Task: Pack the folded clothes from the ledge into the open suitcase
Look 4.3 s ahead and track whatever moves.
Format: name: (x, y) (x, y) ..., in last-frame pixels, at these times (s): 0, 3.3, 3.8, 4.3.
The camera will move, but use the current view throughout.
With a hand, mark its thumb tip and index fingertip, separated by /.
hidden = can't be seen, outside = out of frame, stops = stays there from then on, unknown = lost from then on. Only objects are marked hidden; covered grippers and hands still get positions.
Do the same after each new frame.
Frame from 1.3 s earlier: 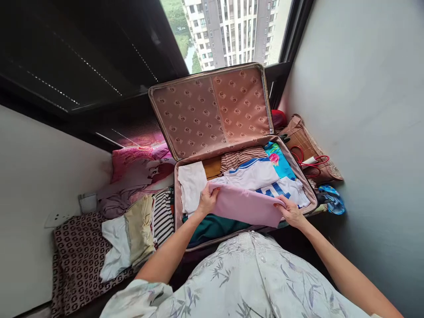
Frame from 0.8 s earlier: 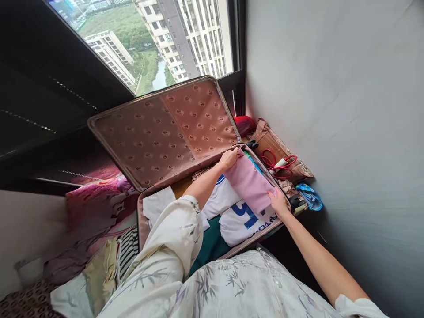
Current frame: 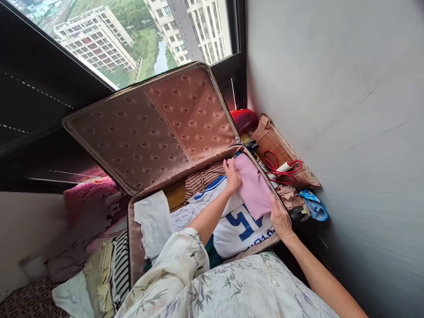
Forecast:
cream folded garment: (99, 278) outside outside (218, 209)
left hand: (236, 171)/(233, 156) outside outside/(111, 300) (187, 177)/(188, 171)
right hand: (276, 207)/(269, 195) (181, 288)/(180, 265) outside/(161, 288) (237, 227)/(235, 203)

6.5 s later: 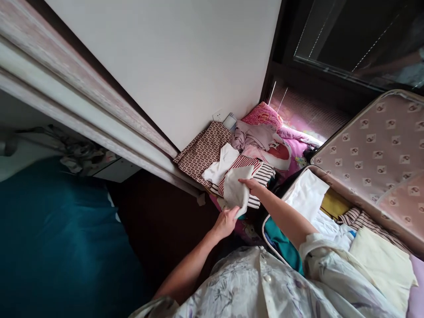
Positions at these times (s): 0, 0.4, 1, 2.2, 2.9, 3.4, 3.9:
light grey folded garment: (237, 188) (268, 195) (345, 247) (343, 254) stops
red and white striped garment: (244, 165) (244, 165) (244, 165) (241, 174) (239, 177) (246, 182) (303, 227)
left hand: (236, 216)/(242, 215) (261, 231)/(270, 232) (335, 282)/(330, 279) (228, 182)/(230, 178) (229, 187)/(226, 183) (243, 176)/(243, 165) (291, 232)/(293, 215)
right hand: (238, 176)/(238, 179) (286, 182)/(281, 180) (350, 238)/(350, 233) (313, 225)/(317, 212) (277, 210)/(275, 203) (275, 202)/(270, 200) (329, 207)/(325, 202)

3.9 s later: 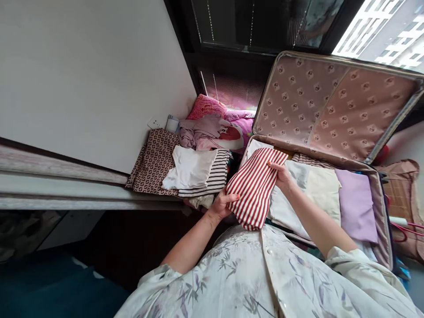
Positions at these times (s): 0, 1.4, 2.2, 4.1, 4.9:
white T-shirt with dark print: (190, 168) (190, 168) (185, 163) (281, 189) (274, 205)
left hand: (239, 196)/(242, 182) (252, 212)/(254, 192) (186, 173)/(189, 167) unknown
right hand: (266, 163)/(266, 160) (249, 169)/(250, 160) (255, 168)/(257, 158) (318, 182)/(316, 185) (297, 231)/(289, 230)

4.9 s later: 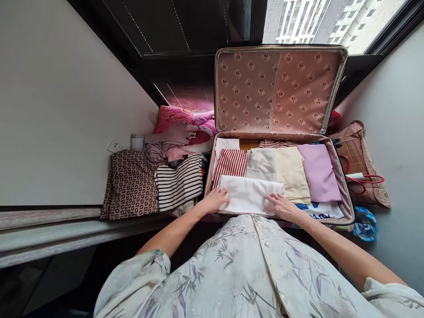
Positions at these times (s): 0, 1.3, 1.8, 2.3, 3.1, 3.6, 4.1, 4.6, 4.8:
white T-shirt with dark print: (250, 194) (251, 176) (249, 174) (248, 169) stops
left hand: (218, 207)/(228, 202) (231, 183)/(230, 179) (223, 167)/(218, 163) (232, 150)/(229, 146) (243, 172)/(242, 170) (227, 164)/(226, 160) (238, 169)/(238, 166) (229, 160)/(227, 157) (227, 161)/(226, 157)
right hand: (273, 212)/(266, 213) (277, 185)/(279, 186) (273, 167)/(278, 164) (270, 150)/(272, 147) (256, 188)/(254, 182) (245, 178)/(244, 181) (248, 184)/(246, 179) (249, 159)/(248, 161) (241, 155)/(244, 155)

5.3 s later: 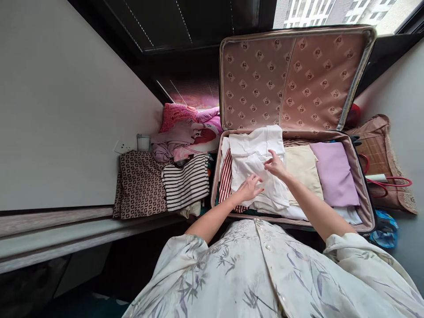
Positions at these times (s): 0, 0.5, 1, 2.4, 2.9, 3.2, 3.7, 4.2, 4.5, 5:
left hand: (260, 188)/(260, 183) (230, 192)/(229, 186) (227, 197)/(232, 195) (235, 129)/(231, 127) (235, 130)/(231, 125) (239, 126)/(237, 124) (237, 122)/(236, 120) stops
right hand: (261, 163)/(267, 152) (266, 178)/(266, 170) (270, 181)/(266, 173) (278, 130)/(280, 128) (279, 125)/(280, 126) (267, 127)/(273, 125) (267, 128)/(272, 125) (272, 128)/(276, 126) (273, 124)/(275, 123) (270, 121)/(273, 121)

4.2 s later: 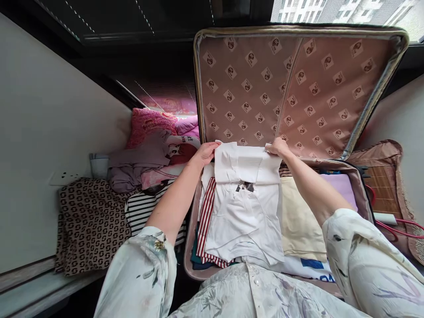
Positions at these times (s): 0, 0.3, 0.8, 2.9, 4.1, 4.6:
white T-shirt with dark print: (246, 201) (246, 201) (246, 200) (250, 211) (252, 233) (248, 219)
left hand: (222, 145)/(221, 144) (222, 145)/(221, 143) (220, 145)/(220, 143) (222, 150)/(219, 146) (226, 171)/(220, 170) (220, 251)/(225, 252)

